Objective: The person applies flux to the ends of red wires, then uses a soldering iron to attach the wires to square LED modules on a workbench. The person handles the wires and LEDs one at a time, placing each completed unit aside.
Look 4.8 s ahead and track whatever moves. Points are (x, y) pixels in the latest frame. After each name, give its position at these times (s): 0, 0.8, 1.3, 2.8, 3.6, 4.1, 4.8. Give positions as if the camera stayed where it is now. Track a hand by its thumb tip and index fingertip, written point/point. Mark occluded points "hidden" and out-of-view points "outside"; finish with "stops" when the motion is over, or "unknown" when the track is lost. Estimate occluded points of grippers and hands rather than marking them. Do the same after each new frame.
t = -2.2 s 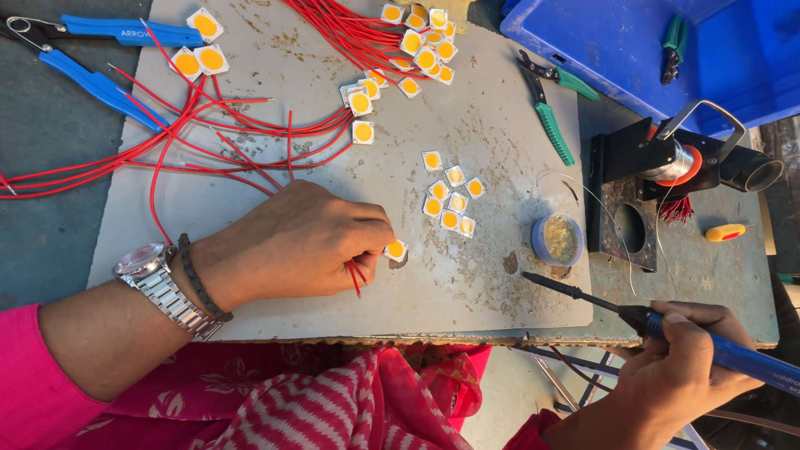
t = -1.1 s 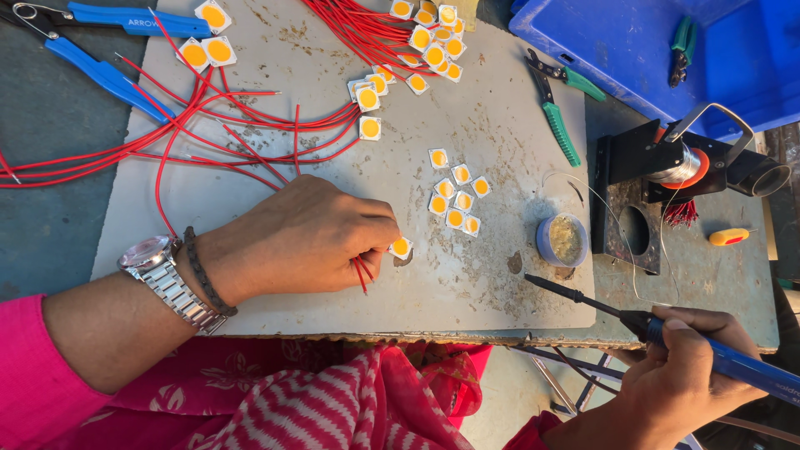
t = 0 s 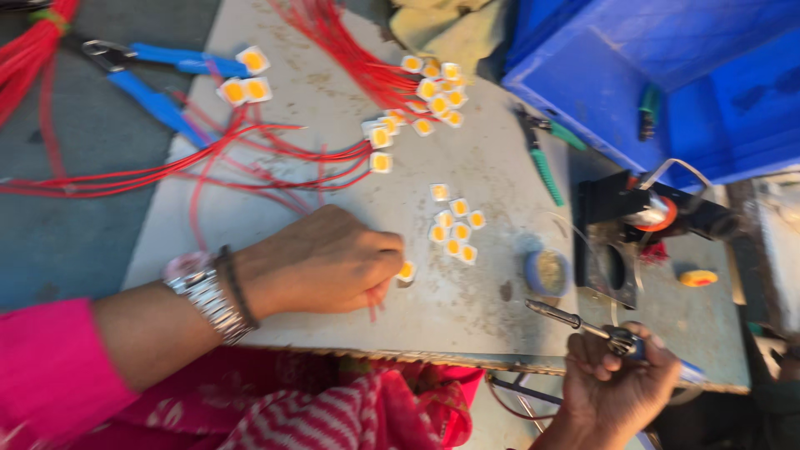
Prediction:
blue soldering iron: (625, 342) (553, 327) (549, 339) (529, 282) (532, 278) (484, 182) (473, 231)
square LED module: (405, 270) hidden hidden hidden (375, 107) (353, 93) (353, 93)
small bunch of red wires: (371, 300) (387, 288) (382, 292) (352, 211) (289, 150) (344, 201) (369, 241)
left hand: (377, 288)/(371, 278) (386, 280)/(383, 270) (382, 283)/(388, 269) (400, 247)/(400, 226) (367, 135)/(356, 132) (381, 203)/(383, 193) (390, 256)/(387, 246)
right hand: (660, 344)/(630, 343) (539, 313)/(540, 305) (522, 325)/(529, 314) (534, 296)/(541, 263) (511, 275)/(536, 254) (459, 225)/(477, 179) (428, 257)/(463, 228)

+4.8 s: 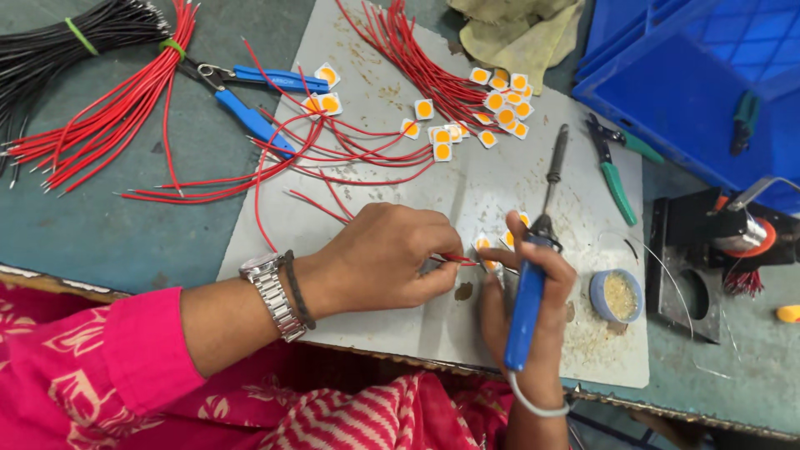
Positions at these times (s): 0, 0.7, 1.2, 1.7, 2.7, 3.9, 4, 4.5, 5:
blue soldering iron: (538, 250) (522, 253) (516, 257) (606, 298) (621, 341) (616, 341) (616, 343) (625, 351) (612, 350)
square LED module: (482, 245) (465, 271) (464, 279) stops
small bunch of red wires: (431, 254) (405, 256) (402, 261) (397, 253) (403, 249) (399, 246) stops
left hand: (452, 271)/(448, 260) (443, 288)/(438, 274) (441, 294)/(437, 278) (443, 288)/(437, 273) (448, 287)/(444, 275) (447, 290)/(442, 274) (446, 291)/(441, 274) stops
right hand: (487, 273)/(528, 247) (473, 285)/(513, 257) (463, 289)/(506, 261) (597, 330)/(622, 291) (626, 333)/(655, 331) (612, 324)/(612, 331) (606, 327)/(608, 329) (621, 334)/(618, 333) (593, 327)/(596, 320)

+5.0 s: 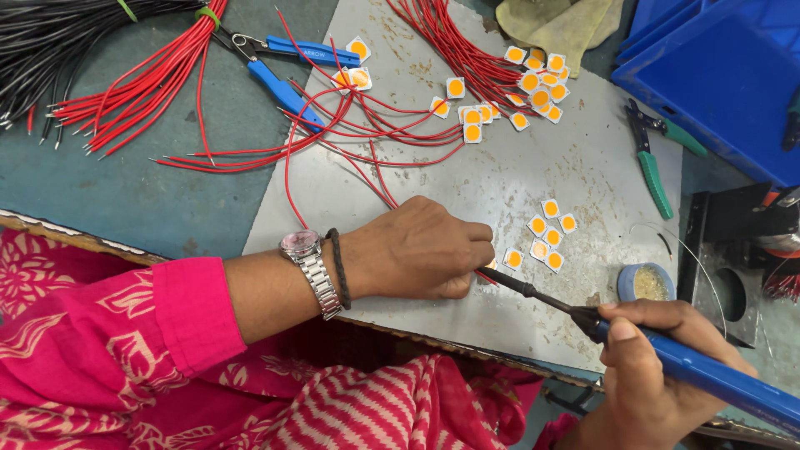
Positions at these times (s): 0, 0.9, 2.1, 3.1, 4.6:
blue soldering iron: (638, 342) (668, 307) (556, 242) (600, 281) (639, 342)
square LED module: (490, 264) (484, 268) (491, 153) stops
square LED module: (512, 259) (512, 259) (505, 261) (498, 267) (498, 267)
small bunch of red wires: (419, 228) (410, 230) (419, 217) (402, 201) (405, 200)
left hand: (460, 272)/(458, 259) (456, 277)/(454, 264) (471, 244)/(471, 235) (470, 278)/(466, 262) (468, 275)/(464, 262)
right hand: (619, 318)/(622, 312) (660, 318)/(666, 292) (495, 273)/(541, 239) (577, 301)/(613, 268) (622, 327)/(631, 312)

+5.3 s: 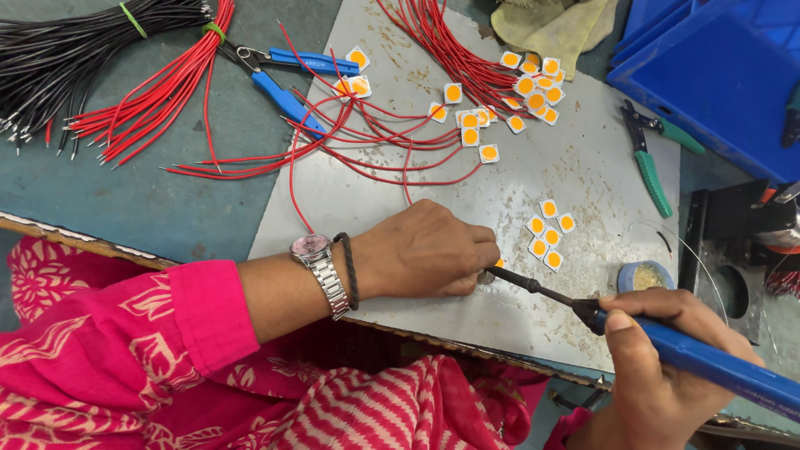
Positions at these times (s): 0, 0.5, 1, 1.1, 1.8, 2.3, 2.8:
blue soldering iron: (638, 331) (655, 336) (640, 329) (646, 333) (691, 321) (653, 308) (638, 302)
square LED module: (499, 264) (499, 264) (499, 264) (499, 264) (496, 265) (453, 174) (453, 174)
small bunch of red wires: (409, 202) (410, 202) (410, 203) (410, 203) (410, 200) (413, 180) (413, 180)
left hand: (470, 272)/(467, 260) (469, 275)/(469, 262) (472, 274)/(466, 262) (471, 274)/(466, 263) (474, 267)/(470, 254) (433, 135)/(386, 61) (410, 181)/(403, 146)
right hand: (615, 319)/(621, 304) (650, 319)/(657, 313) (626, 317)/(632, 310) (635, 317)/(641, 311) (726, 347)/(703, 332) (667, 323)/(664, 301) (652, 317)/(644, 295)

